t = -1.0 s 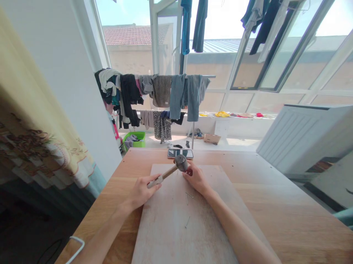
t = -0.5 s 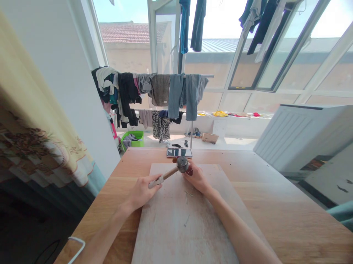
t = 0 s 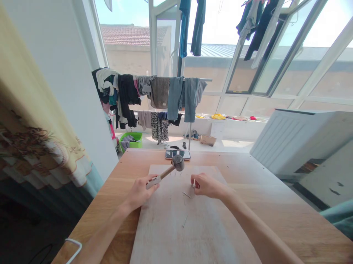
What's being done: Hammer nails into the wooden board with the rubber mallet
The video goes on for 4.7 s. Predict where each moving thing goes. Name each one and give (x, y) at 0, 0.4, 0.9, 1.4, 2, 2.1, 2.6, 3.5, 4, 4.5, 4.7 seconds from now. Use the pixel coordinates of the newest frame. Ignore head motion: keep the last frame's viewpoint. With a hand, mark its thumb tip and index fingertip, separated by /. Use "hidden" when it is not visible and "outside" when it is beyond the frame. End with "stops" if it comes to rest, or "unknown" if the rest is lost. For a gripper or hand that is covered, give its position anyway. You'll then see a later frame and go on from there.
rubber mallet with white handle: (166, 173) (166, 173) (167, 173) (169, 173) (176, 171) stops
steel nail: (192, 186) (189, 175) stops
steel nail: (186, 194) (186, 194) (186, 194) (186, 194) (186, 194) (186, 194) (186, 193) (197, 174) (195, 172) (194, 172) (193, 174)
left hand: (158, 184)/(160, 177) (158, 184)/(160, 177) (158, 184)/(160, 178) (161, 183)/(162, 176) (168, 182)/(168, 174) stops
right hand: (199, 189)/(193, 187) (193, 177)/(189, 179) (189, 173)/(185, 172) (189, 174)/(186, 166) (190, 174)/(187, 166) (190, 175)/(186, 166) (192, 190)/(189, 188) (201, 176)/(197, 175) (196, 171)/(195, 171) (194, 170)/(193, 170) (193, 172)/(192, 170)

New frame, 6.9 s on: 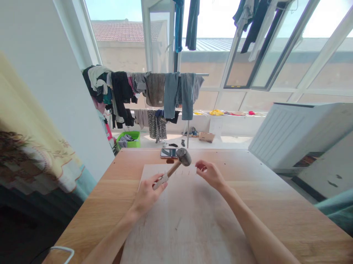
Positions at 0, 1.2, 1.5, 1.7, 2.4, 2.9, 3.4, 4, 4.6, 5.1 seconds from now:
rubber mallet with white handle: (173, 169) (185, 172) (185, 174) (182, 173) (182, 172) (182, 173) (182, 173) (184, 173) (193, 170) (190, 188)
steel nail: (178, 224) (178, 224) (178, 224) (178, 224) (175, 224) (204, 174) stops
left hand: (167, 182)/(165, 175) (178, 184)/(178, 176) (178, 186)/(179, 178) (177, 185)/(177, 177) (176, 184)/(176, 177) (177, 186)/(177, 178) (177, 186)/(177, 178) (178, 186)/(178, 178) (186, 182)/(187, 174) (180, 202)/(184, 189)
right hand: (197, 172)/(194, 172) (199, 174)/(196, 166) (200, 175)/(196, 161) (201, 172)/(197, 159) (177, 222)/(175, 225) (205, 172)/(202, 170) (204, 172)/(201, 170) (204, 173)/(201, 168) (205, 173)/(204, 169) (208, 174)/(207, 163)

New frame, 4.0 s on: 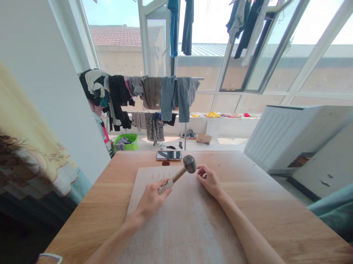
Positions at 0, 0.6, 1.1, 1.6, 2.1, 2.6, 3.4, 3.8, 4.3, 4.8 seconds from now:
rubber mallet with white handle: (178, 175) (187, 172) (184, 190) (192, 225) stops
pale wooden board: (176, 215) (176, 215) (176, 215) (178, 214) (223, 214) (254, 211) (183, 218) stops
left hand: (171, 188)/(172, 180) (180, 184)/(181, 176) (173, 204)/(177, 191) (144, 226)/(142, 207) (188, 225)/(186, 210) (235, 245)/(228, 222) (153, 185)/(155, 179) (161, 177)/(163, 177) (168, 177)/(170, 175) (177, 178)/(180, 176)
right hand: (198, 175)/(196, 170) (199, 175)/(198, 170) (203, 176)/(201, 165) (222, 203)/(219, 195) (275, 217)/(267, 209) (313, 228)/(307, 222) (213, 181)/(209, 177) (201, 175)/(195, 175) (192, 178)/(188, 179) (185, 177)/(182, 181)

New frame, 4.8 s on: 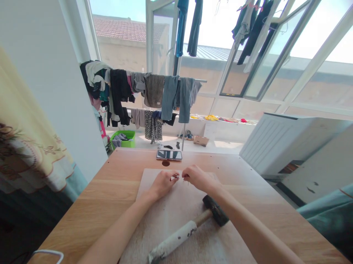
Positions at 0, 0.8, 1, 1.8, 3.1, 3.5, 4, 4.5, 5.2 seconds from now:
rubber mallet with white handle: (193, 224) (193, 224) (193, 224) (193, 224) (216, 218) (214, 212) (214, 211) (220, 195) (216, 201)
pale wooden board: (184, 218) (184, 218) (183, 218) (131, 209) (174, 218) stops
steel nail: hidden hidden hidden hidden (168, 188) (160, 183) (158, 177) (154, 178) (151, 178)
left hand: (178, 178)/(181, 176) (141, 232)/(148, 219) (134, 256)/(143, 221) (81, 222)/(81, 205) (163, 188)/(167, 185) (153, 188)/(158, 188) (157, 180)/(160, 180) (156, 177)/(159, 177) (153, 177)/(154, 177)
right hand: (187, 177)/(183, 181) (225, 203)/(223, 196) (235, 220)/(227, 208) (171, 223)/(167, 205) (211, 228)/(211, 211) (211, 217)/(208, 212) (214, 214)/(208, 212) (207, 189)/(208, 191) (203, 194)/(207, 197)

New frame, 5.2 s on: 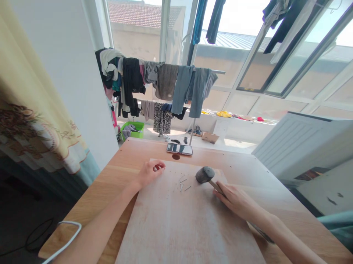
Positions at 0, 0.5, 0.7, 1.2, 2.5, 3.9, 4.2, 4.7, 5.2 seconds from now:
rubber mallet with white handle: (229, 199) (228, 201) (229, 201) (243, 207) (237, 194) (231, 198) (230, 198) (227, 197) (227, 197)
steel nail: (163, 169) (163, 170) (173, 168) (208, 175) (209, 169) (211, 171) stops
steel nail: hidden hidden hidden hidden hidden (189, 167) (193, 167) (202, 165) (202, 167)
left hand: (164, 169)/(165, 169) (164, 169)/(165, 169) (175, 168)/(176, 168) (208, 175)/(211, 175) (208, 172)/(210, 171) (183, 174)/(186, 171) (186, 173)/(189, 171) (201, 167)/(204, 163) (201, 168)/(204, 166)
right hand: (215, 191)/(218, 194) (212, 188)/(216, 194) (211, 188)/(217, 194) (227, 182)/(229, 191) (222, 171)/(219, 174) (221, 173)/(215, 172) (220, 172)/(214, 172) (218, 173)/(211, 171) (218, 173)/(211, 170)

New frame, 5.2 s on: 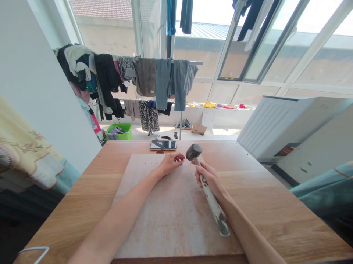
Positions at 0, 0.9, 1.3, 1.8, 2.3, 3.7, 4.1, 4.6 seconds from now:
rubber mallet with white handle: (206, 187) (204, 190) (204, 189) (204, 190) (205, 187) (194, 190) stops
steel nail: hidden hidden hidden (167, 174) (176, 160) (174, 163) stops
steel nail: hidden hidden hidden hidden hidden hidden (169, 177) (169, 159)
left hand: (183, 161)/(186, 159) (181, 164)/(185, 158) (183, 163)/(184, 157) (164, 174)/(163, 171) (177, 161)/(178, 160) (174, 164)/(178, 159) (167, 180)/(165, 178) (170, 159)/(171, 158)
right hand: (196, 164)/(191, 163) (191, 167)/(188, 166) (191, 167)/(188, 166) (191, 167)/(188, 166) (193, 166)/(190, 164) (181, 168)/(179, 171) (184, 165)/(180, 164) (184, 165)/(181, 164)

